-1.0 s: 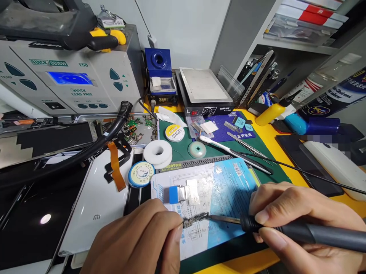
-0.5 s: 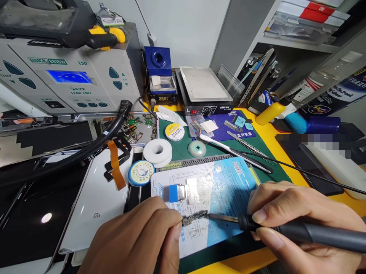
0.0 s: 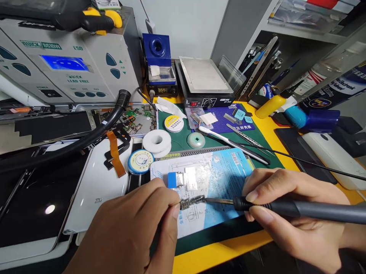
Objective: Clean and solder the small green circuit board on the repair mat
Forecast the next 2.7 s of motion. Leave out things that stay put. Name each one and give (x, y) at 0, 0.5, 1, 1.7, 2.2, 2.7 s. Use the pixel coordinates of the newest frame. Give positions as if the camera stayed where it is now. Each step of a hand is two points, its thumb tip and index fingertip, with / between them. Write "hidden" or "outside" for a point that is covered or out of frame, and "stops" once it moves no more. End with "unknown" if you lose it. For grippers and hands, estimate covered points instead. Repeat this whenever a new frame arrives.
soldering iron with dark grey handle: (289, 209) (289, 205) (291, 205) (291, 204) (294, 182) (315, 173)
small dark circuit board with connector: (192, 201) (192, 201) (192, 201) (192, 201) (191, 203) (199, 207)
left hand: (170, 205)/(176, 216) (170, 205)/(173, 218) (171, 206)/(171, 224) (169, 204)/(170, 223) (169, 205)/(169, 224) (177, 202)/(178, 212)
right hand: (250, 203)/(257, 210) (248, 201)/(253, 207) (249, 199)/(255, 208) (244, 199)/(252, 205) (252, 184)/(253, 183) (254, 176)/(261, 186)

